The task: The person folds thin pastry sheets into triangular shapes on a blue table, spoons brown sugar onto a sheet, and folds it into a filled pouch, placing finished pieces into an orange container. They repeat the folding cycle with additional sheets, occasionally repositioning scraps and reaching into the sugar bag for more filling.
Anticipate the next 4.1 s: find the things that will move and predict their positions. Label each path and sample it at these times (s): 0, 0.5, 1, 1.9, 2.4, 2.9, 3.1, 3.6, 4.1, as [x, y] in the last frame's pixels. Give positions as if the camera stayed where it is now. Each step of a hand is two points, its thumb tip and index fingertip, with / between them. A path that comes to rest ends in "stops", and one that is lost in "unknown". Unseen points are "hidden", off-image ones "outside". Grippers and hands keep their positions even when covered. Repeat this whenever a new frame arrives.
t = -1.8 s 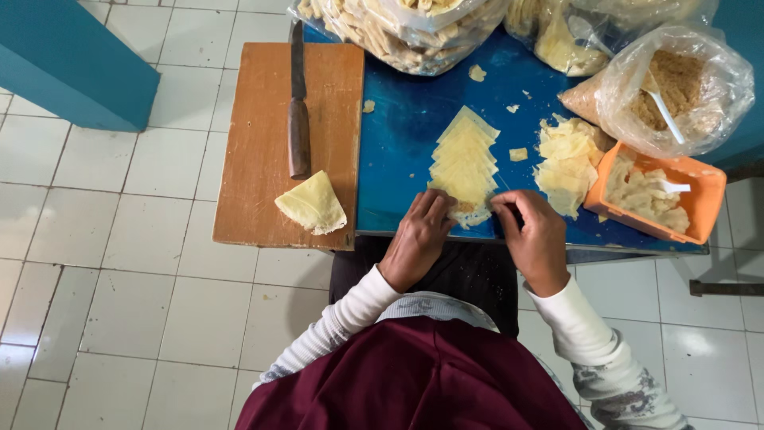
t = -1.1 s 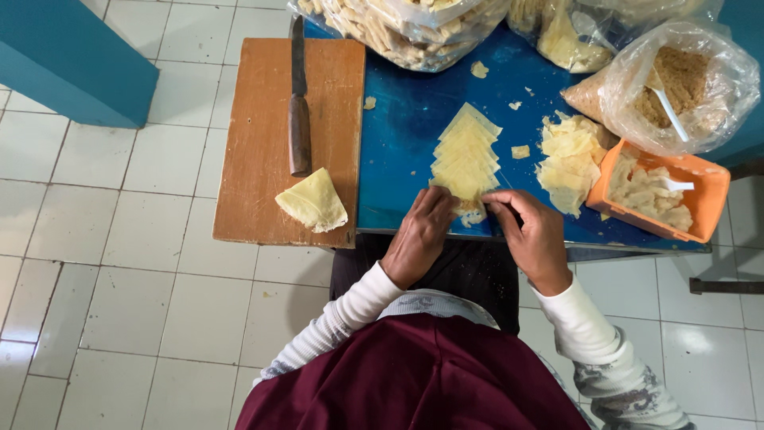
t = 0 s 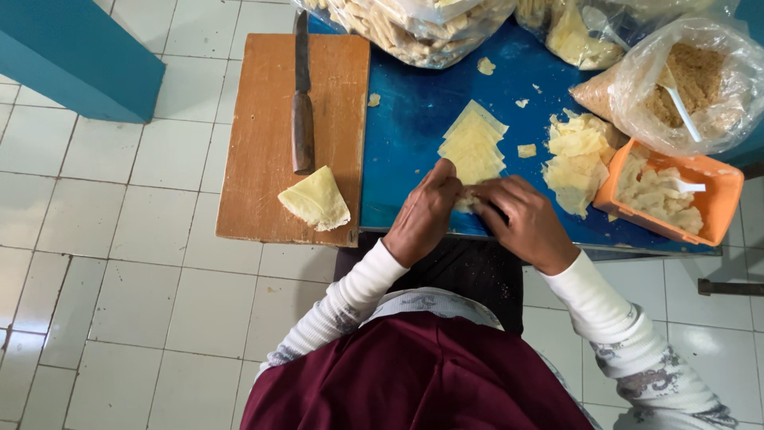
white plastic spoon: [678, 105] [678, 105] [678, 105] [678, 105] [678, 105] [678, 105] [678, 105] [682, 95] [678, 125]
thin yellow pastry sheet: [468, 193] [468, 193] [465, 193] [480, 170] [478, 146] hidden hidden hidden hidden
left hand: [453, 196]/[455, 195] [462, 209]/[459, 194] [456, 196]/[459, 189] [461, 223]/[461, 196] [466, 228]/[463, 196] [470, 231]/[469, 201] stops
right hand: [476, 206]/[473, 192] [473, 198]/[472, 189] [469, 199]/[473, 190] [494, 184]/[470, 151] [473, 142]/[473, 96] outside [697, 66]/[713, 58] [705, 126]/[707, 126] [706, 148]/[705, 143]

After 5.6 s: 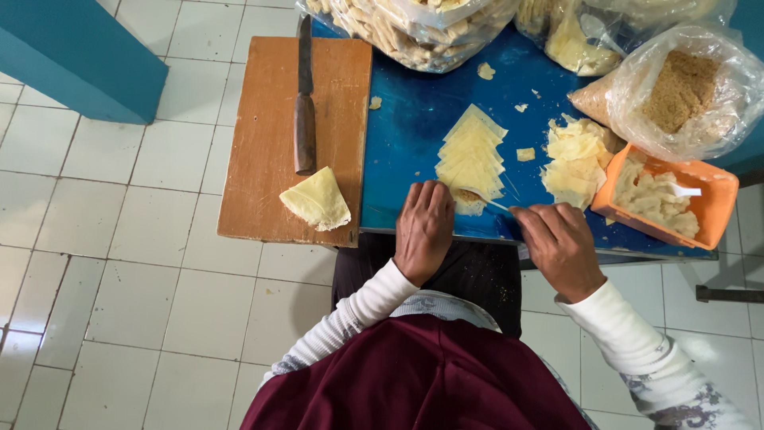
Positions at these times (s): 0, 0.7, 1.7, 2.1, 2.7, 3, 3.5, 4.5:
white plastic spoon: [487, 201] [729, 86] [693, 125] stops
left hand: [447, 200]/[445, 201] [462, 215]/[460, 191] [465, 216]/[464, 190] [470, 221]/[466, 188] [466, 211]/[465, 191] [460, 186]/[460, 186] [459, 198]/[460, 189] [463, 193]/[461, 179]
right hand: [524, 222]/[514, 208] [729, 139]/[728, 121] [495, 204]/[492, 181] [484, 201]/[482, 184] [484, 185]/[485, 179] [481, 190]/[478, 184] [474, 192]/[475, 187] [491, 200]/[476, 174]

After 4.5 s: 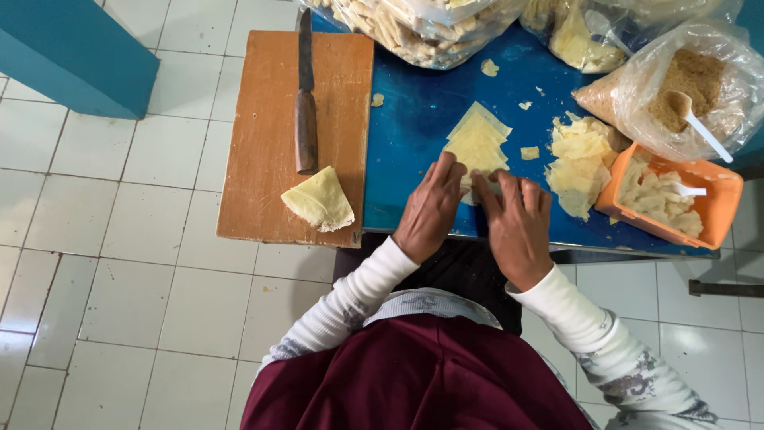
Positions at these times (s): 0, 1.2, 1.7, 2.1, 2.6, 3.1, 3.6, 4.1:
thin yellow pastry sheet: [473, 182] [485, 172] [489, 188] [490, 196] [489, 226] [491, 239] [477, 198] [479, 130]
left hand: [464, 190]/[462, 177] [476, 192]/[480, 157] [481, 199]/[489, 180] [485, 208]/[489, 194] [489, 228]/[491, 230] [491, 233]/[490, 234] [474, 207]/[472, 173] [449, 188]/[447, 163]
right hand: [492, 197]/[477, 171] [499, 171]/[497, 135] [502, 197]/[501, 175] [503, 193]/[502, 184] [501, 225]/[491, 211] [511, 204]/[515, 202] [505, 202]/[503, 173] [498, 125]/[498, 114]

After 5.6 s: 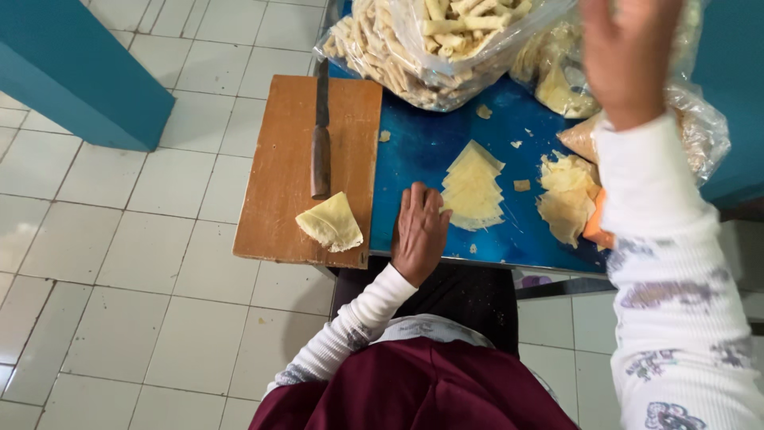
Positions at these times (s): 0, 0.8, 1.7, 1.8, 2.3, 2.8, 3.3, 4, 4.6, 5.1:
white plastic spoon: hidden [662, 160] [639, 170] [612, 175] [489, 211] [506, 208] [663, 145] stops
left hand: [448, 213]/[439, 205] [442, 215]/[439, 213] [443, 221]/[442, 204] [444, 221]/[442, 204] [448, 217]/[447, 197] [449, 214]/[449, 193] [460, 227]/[461, 198] [463, 236]/[464, 206] [464, 238]/[467, 206] [466, 241]/[467, 212]

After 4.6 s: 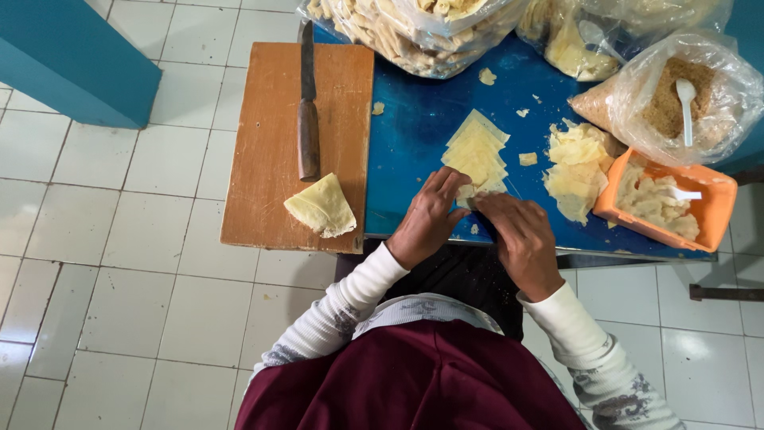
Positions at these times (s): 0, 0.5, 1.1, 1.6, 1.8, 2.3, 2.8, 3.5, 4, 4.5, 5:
thin yellow pastry sheet: [473, 190] [473, 190] [473, 183] [470, 186] [471, 185] [473, 179] [472, 154] [491, 153] hidden hidden hidden
left hand: [467, 214]/[470, 180] [468, 216]/[470, 187] [460, 178]/[463, 178] [465, 183]/[464, 182] [468, 180]/[463, 180] [451, 179]/[460, 168] [472, 215]/[470, 185] [475, 215]/[473, 185] [481, 216]/[481, 188] [474, 220]/[478, 193] [472, 219]/[476, 192]
right hand: [500, 217]/[481, 197] [486, 199]/[486, 191] [483, 182]/[482, 175] [475, 191]/[479, 184] [478, 185]/[481, 179] [482, 188]/[479, 175] [507, 156]/[479, 120] [501, 155]/[488, 130] outside [690, 123]/[704, 123] [714, 134]/[717, 135]

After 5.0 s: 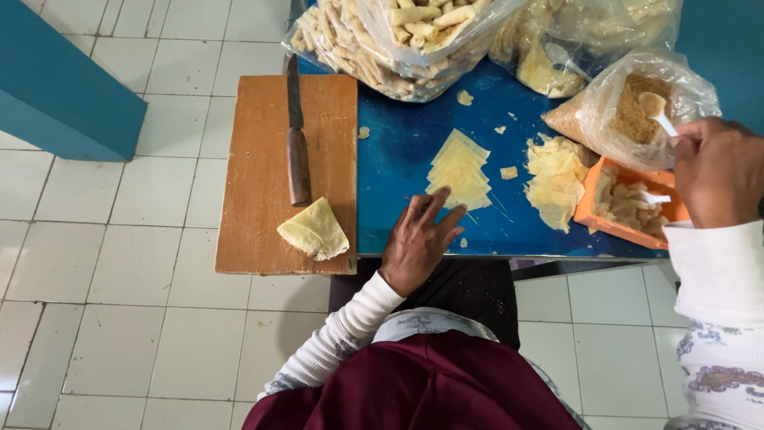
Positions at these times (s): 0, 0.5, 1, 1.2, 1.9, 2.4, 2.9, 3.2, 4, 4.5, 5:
white plastic spoon: [660, 116] [657, 123] [489, 191] [480, 194] [658, 116] [652, 120] stops
left hand: [461, 232]/[463, 206] [450, 217]/[446, 198] [439, 202]/[426, 193] [436, 199]/[426, 189] [430, 198]/[435, 195] [439, 200]/[438, 187] [449, 199]/[450, 183] [459, 218]/[454, 189] [452, 195]/[450, 191] [455, 188]/[453, 189] [444, 204]/[452, 183]
right hand: [679, 139]/[681, 139] [676, 145]/[673, 137] [524, 207]/[513, 199] [509, 207]/[507, 197] [678, 156]/[669, 150] [486, 207]/[494, 202] [480, 208]/[476, 196] [477, 203]/[477, 198] [465, 198]/[464, 188] [466, 193]/[467, 184] [482, 190]/[464, 166]

